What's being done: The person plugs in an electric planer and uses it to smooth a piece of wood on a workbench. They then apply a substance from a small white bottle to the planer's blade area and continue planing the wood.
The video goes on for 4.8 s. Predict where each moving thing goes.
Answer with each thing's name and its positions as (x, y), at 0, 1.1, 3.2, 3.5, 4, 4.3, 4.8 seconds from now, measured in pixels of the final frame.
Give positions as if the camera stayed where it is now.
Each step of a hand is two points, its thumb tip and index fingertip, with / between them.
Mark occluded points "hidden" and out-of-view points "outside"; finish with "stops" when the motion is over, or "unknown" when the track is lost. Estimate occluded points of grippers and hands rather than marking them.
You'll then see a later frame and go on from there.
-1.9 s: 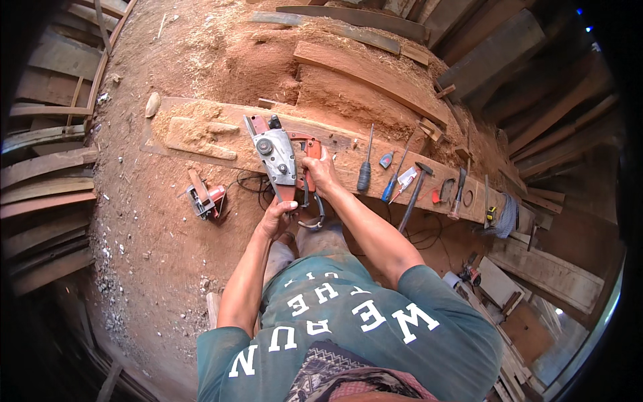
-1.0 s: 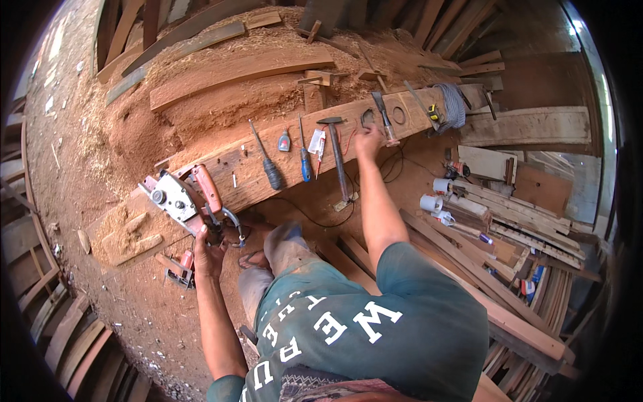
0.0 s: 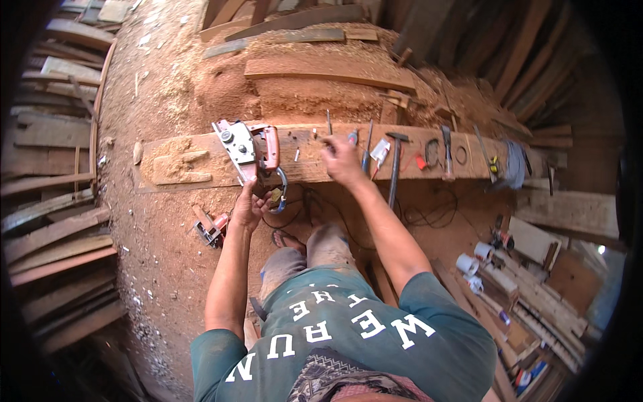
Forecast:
red and silver electric planer: (247, 151) (260, 147) (245, 161) (256, 151) (259, 149) (260, 149) (265, 148)
black rubber drive belt loop: (461, 155) hidden hidden (261, 141) (249, 136) (249, 136) hidden
left hand: (252, 179)/(261, 180) (273, 174)/(277, 179) (255, 210)/(259, 211) (258, 186)/(266, 183) (270, 176)/(270, 176) (278, 177)/(275, 177) (281, 176)/(278, 179)
right hand: (323, 151)/(325, 141) (235, 133)/(246, 124) (397, 125)/(399, 125) (264, 154)/(263, 146) (247, 150)/(244, 134) (241, 143)/(237, 127) (235, 139)/(243, 127)

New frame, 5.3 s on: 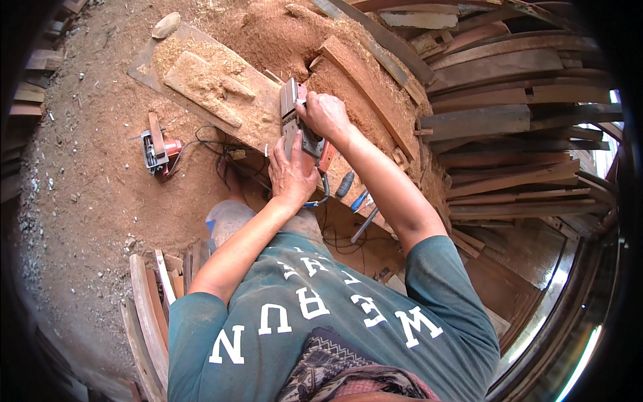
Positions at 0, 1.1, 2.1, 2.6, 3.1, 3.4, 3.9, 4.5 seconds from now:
right hand: (298, 105)/(314, 106) (300, 96)/(317, 104) (299, 105)/(319, 114) (321, 114)/(322, 110) (318, 113)/(318, 108) (318, 113)/(316, 108) (308, 106)/(305, 101) (307, 103)/(300, 99)

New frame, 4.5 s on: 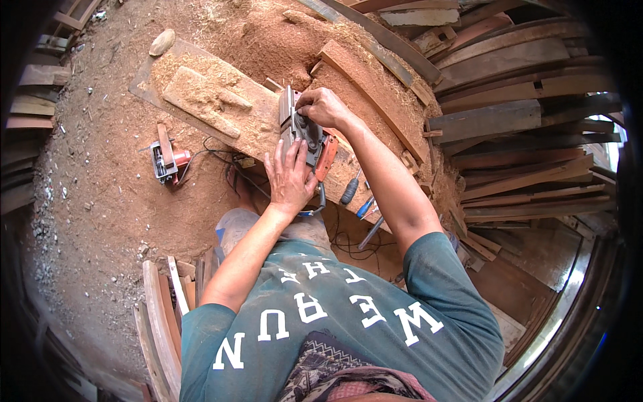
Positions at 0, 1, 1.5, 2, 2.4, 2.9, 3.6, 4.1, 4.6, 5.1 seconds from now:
left hand: (309, 175)/(303, 142) (308, 174)/(305, 143) (307, 174)/(304, 144) (306, 173)/(306, 145) (309, 175)/(310, 148) (304, 174)/(300, 143) (305, 174)/(298, 141) (302, 171)/(286, 139) stops
right hand: (303, 111)/(297, 107) (292, 117)/(305, 104) (297, 120)/(308, 109) (299, 118)/(310, 116) (293, 109)/(312, 118) (297, 112)/(314, 122) (308, 124)/(327, 127) (309, 140)/(341, 133) (304, 159)/(336, 128) (300, 132)/(317, 114)

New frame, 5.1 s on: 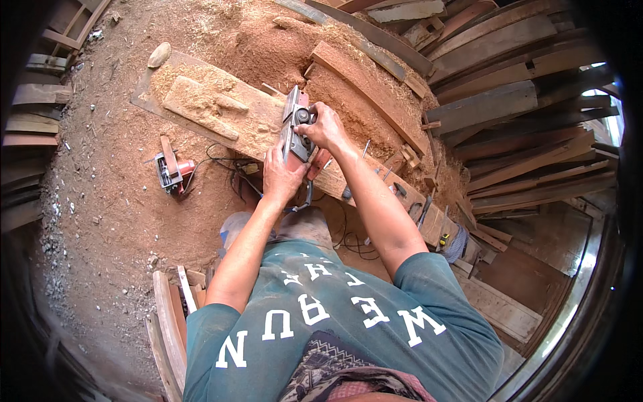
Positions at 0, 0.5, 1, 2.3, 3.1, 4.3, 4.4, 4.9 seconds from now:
right hand: (296, 130)/(311, 112) (294, 111)/(313, 114) (306, 121)/(326, 115) (317, 145)/(307, 124) (310, 166)/(309, 139) (305, 137)/(333, 140) (303, 139)/(336, 143) (299, 160)/(339, 144)

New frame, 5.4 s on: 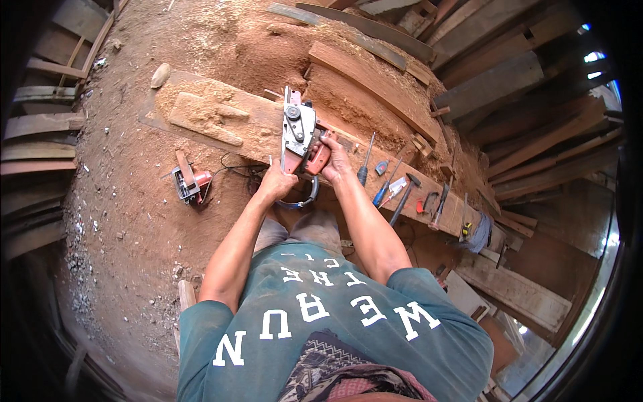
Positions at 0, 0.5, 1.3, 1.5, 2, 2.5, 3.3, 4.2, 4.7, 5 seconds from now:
red and silver electric planer: (301, 134) (306, 127) (291, 142) (289, 143) (278, 143) (277, 142) (285, 144) (291, 159) (288, 162) (292, 172)
left hand: (295, 179)/(287, 167) (262, 215)/(245, 198) (235, 243)/(229, 237) (228, 249)/(221, 244) (230, 255)/(224, 251) (228, 257)/(222, 253) (222, 243)/(217, 236) (245, 155)/(249, 118) (244, 156)/(253, 121) (248, 169)/(255, 140)
right hand: (320, 137)/(319, 137) (305, 141)/(308, 129) (294, 154)/(297, 144) (293, 156)/(296, 144) (286, 156)/(287, 146) (287, 153)/(287, 146) (291, 156)/(292, 145) (306, 183)/(308, 164) (305, 188)/(306, 167) (307, 198)/(306, 179)

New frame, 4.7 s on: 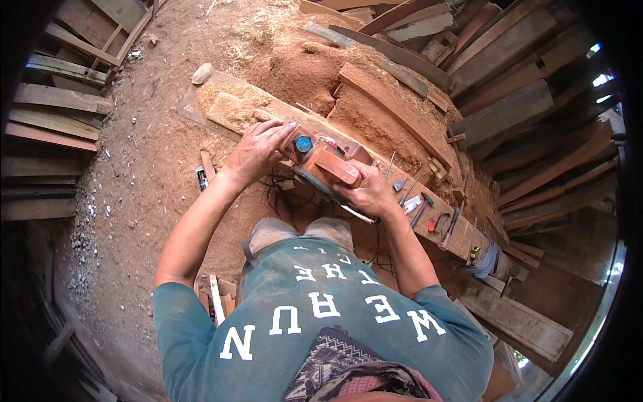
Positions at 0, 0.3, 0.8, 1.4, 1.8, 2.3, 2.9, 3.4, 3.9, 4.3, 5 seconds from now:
red and silver electric planer: (321, 164) (323, 174) (324, 163) (327, 151) stops
small red flat piece: (431, 225) (431, 225) (431, 225) (431, 225) (431, 225) (431, 225) (426, 224) (423, 223) (423, 230) (422, 219) (341, 181)
left hand: (280, 155)/(294, 124) (281, 168)/(292, 142) (280, 167)/(284, 143) (276, 210)/(275, 194) (288, 203)/(286, 188) (267, 200)/(264, 190) (256, 245)/(251, 242) (284, 248)/(277, 239) (343, 231)/(341, 217) (370, 220)/(366, 208) (337, 176)/(332, 169)
right hand: (334, 190)/(336, 171) (334, 200)/(334, 183) (325, 178)/(323, 161) (318, 183)/(313, 165) (320, 186)/(316, 168) (337, 209)/(344, 193) (423, 229)/(431, 226) (420, 227)/(426, 225) (425, 228)/(424, 227) (424, 218)/(422, 217) (348, 191)/(346, 180)

